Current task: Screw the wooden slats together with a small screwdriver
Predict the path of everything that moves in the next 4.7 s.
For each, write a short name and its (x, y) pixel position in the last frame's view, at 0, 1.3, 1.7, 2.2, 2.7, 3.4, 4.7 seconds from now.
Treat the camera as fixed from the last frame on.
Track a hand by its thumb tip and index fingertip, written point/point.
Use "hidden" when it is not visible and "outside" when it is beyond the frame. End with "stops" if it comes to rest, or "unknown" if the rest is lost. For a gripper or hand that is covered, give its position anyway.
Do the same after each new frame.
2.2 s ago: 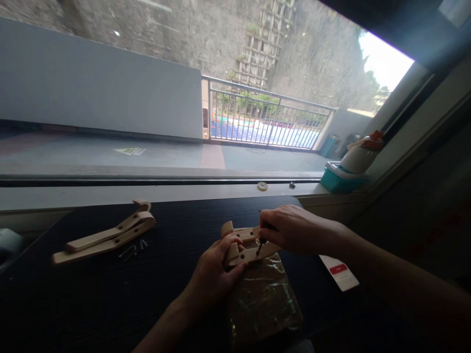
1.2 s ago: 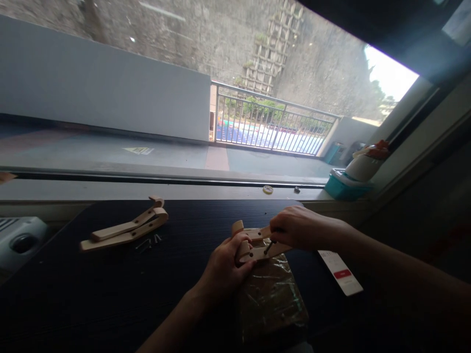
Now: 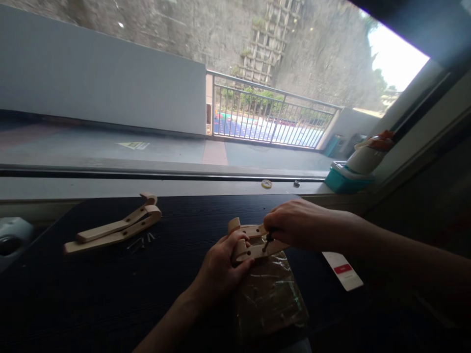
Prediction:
small black screwdriver: (269, 238) (295, 229) (295, 235) (294, 242) (294, 248) stops
small metal screw: (134, 244) (134, 244) (134, 244) (134, 244) (137, 245) (261, 249) hidden
left hand: (249, 259)/(248, 237) (240, 265)/(231, 242) (239, 273)/(230, 246) (118, 264)/(126, 259) (129, 254)/(140, 242) (256, 248)/(259, 247) (254, 252)/(256, 254)
right hand: (276, 234)/(280, 240) (295, 241)/(283, 236) unknown

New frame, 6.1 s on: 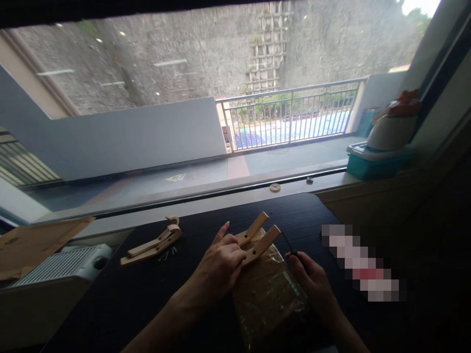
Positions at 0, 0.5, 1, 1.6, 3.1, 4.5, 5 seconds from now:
small black screwdriver: (293, 252) (292, 253) (284, 260) (256, 257) (249, 252) (230, 250) (228, 245)
left hand: (241, 259)/(246, 267) (242, 259)/(247, 267) (235, 260)/(248, 244) (233, 260)/(248, 241) (234, 270)/(222, 246) (237, 261)/(237, 260) (238, 261)/(236, 259)
right hand: (292, 258)/(285, 262) (291, 258)/(285, 262) (294, 267)/(286, 259) (263, 260)/(255, 261) (255, 255)/(259, 260) (235, 247)/(241, 248) (234, 247)/(234, 247)

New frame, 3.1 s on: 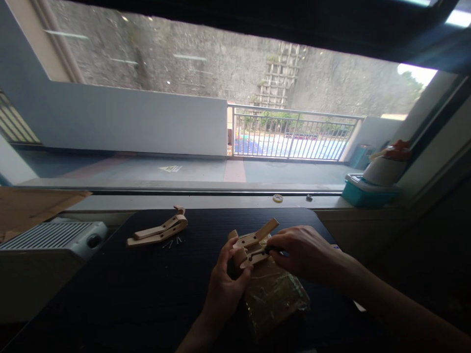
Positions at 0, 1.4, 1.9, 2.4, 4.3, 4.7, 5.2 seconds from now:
small black screwdriver: (268, 249) (252, 244) (252, 240) (254, 242) stops
small metal screw: (248, 258) hidden hidden (252, 257) (246, 245) (251, 256) hidden
left hand: (247, 265)/(238, 242) (248, 258)/(248, 257) (248, 258)/(247, 256) (247, 264)/(246, 252) (243, 270)/(242, 249) (245, 262)/(240, 240) (249, 258)/(248, 245)
right hand: (275, 252)/(276, 258) (258, 242)/(262, 245) (258, 242)/(256, 242) (261, 244)/(257, 242) (262, 248)/(262, 253) (249, 247)/(255, 247) (253, 246)/(256, 245)

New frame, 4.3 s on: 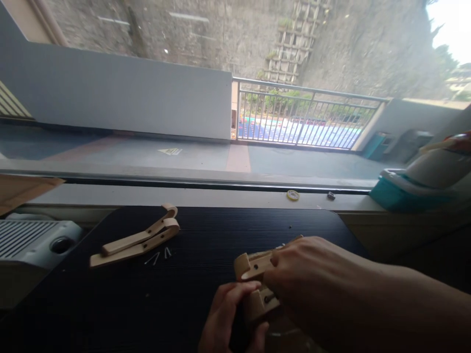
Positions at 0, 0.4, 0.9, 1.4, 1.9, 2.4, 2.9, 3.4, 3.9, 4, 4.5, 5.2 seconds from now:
small black screwdriver: (275, 293) (276, 306) (277, 303) (282, 298) (281, 297) (281, 286) (279, 294) (280, 302) (280, 298) (281, 293) (286, 290) (278, 295)
wooden slats on plastic-wrapped board: (269, 303) (279, 303) (279, 295) stops
small metal screw: (266, 299) (277, 328) hidden hidden hidden hidden hidden hidden hidden hidden hidden hidden
left hand: (255, 317)/(255, 285) (260, 310)/(252, 274) (264, 297)/(262, 276) (264, 296)/(266, 287) (264, 298)/(266, 286) (266, 298)/(267, 287) (265, 297)/(265, 285) (264, 297)/(266, 287) stops
right hand: (297, 311)/(299, 324) (274, 312)/(284, 305) (281, 311)/(284, 299) (297, 301)/(291, 293) (294, 309)/(284, 293) (291, 305)/(281, 287) (288, 316)/(286, 296) (286, 314)/(285, 295) (292, 305)/(289, 288) (296, 305)/(287, 291) (301, 303)/(287, 283) (291, 302)/(285, 289)

